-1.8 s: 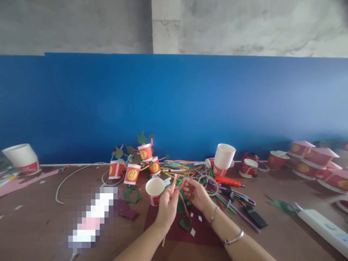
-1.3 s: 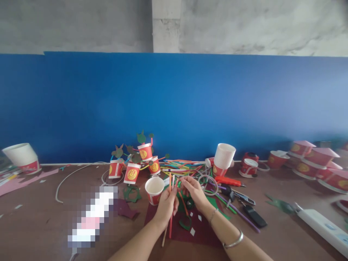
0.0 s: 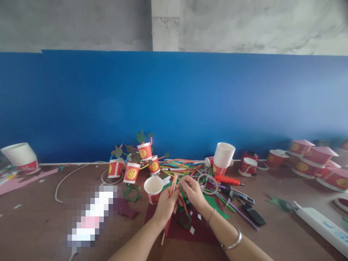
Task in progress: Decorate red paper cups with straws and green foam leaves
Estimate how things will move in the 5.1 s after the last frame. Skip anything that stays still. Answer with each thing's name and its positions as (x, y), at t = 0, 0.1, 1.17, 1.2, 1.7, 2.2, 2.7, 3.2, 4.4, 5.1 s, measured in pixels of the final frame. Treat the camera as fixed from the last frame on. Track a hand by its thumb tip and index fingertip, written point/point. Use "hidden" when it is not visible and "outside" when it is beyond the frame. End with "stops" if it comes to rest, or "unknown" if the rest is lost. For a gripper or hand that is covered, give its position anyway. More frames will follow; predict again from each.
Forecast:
right hand: (179, 181)/(183, 188) (179, 181)/(184, 187) (182, 178)/(182, 179) (182, 178)/(182, 180) (179, 180)/(179, 184) (180, 182)/(182, 186) (180, 180)/(178, 182) (179, 181)/(179, 186) (179, 182)/(178, 185) (184, 184)/(184, 189)

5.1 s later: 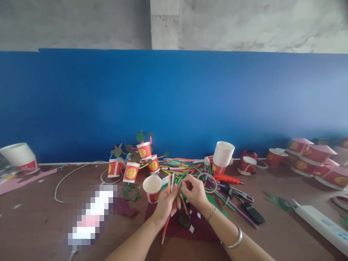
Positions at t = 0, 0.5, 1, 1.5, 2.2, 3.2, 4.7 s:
right hand: (184, 183)/(184, 188) (185, 179)/(187, 189) (182, 183)/(184, 190) (186, 185)/(185, 190) (187, 180)/(183, 185) (182, 179)/(178, 180) (188, 179)/(186, 180)

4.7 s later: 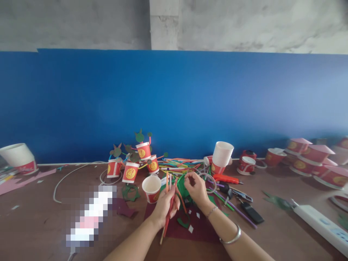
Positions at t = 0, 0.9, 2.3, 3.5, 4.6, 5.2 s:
left hand: (177, 184)/(176, 192) (176, 184)/(177, 192) (183, 205)/(186, 217) (180, 188)/(182, 193) stops
right hand: (187, 179)/(186, 180) (181, 179)/(180, 185) (174, 181)/(172, 189) (177, 178)/(173, 176) (176, 178)/(171, 181) (178, 177)/(171, 177)

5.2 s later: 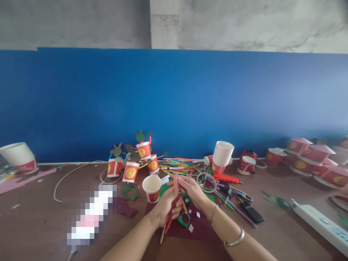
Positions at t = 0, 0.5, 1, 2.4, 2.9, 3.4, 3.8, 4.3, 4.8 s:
bundle of red and orange straws: (174, 199) (174, 199) (174, 200) (170, 199) (169, 196) (169, 196) (168, 196) stops
small roll of clear tape: hidden hidden hidden (154, 175) (158, 172) (161, 169) (164, 167) (179, 181) (174, 184)
left hand: (180, 186)/(181, 193) (180, 187)/(182, 193) (181, 186)/(182, 194) (174, 182)/(174, 191) (174, 181)/(174, 189) (174, 181)/(175, 189) (173, 180)/(174, 188) (172, 177)/(171, 185) (175, 181)/(174, 184)

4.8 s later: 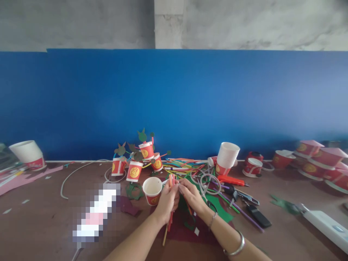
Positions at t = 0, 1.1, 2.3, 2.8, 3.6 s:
right hand: (179, 184)/(179, 190) (184, 187)/(181, 190) (184, 185)/(177, 184) (183, 185)/(177, 186) (182, 183)/(177, 187)

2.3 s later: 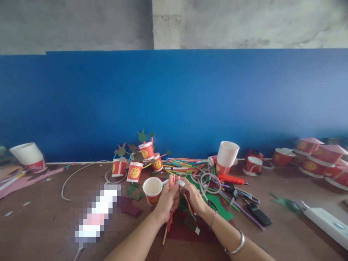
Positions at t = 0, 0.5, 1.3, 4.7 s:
right hand: (183, 185)/(177, 183) (183, 185)/(177, 185) (181, 182)/(176, 186) (184, 190)/(183, 191)

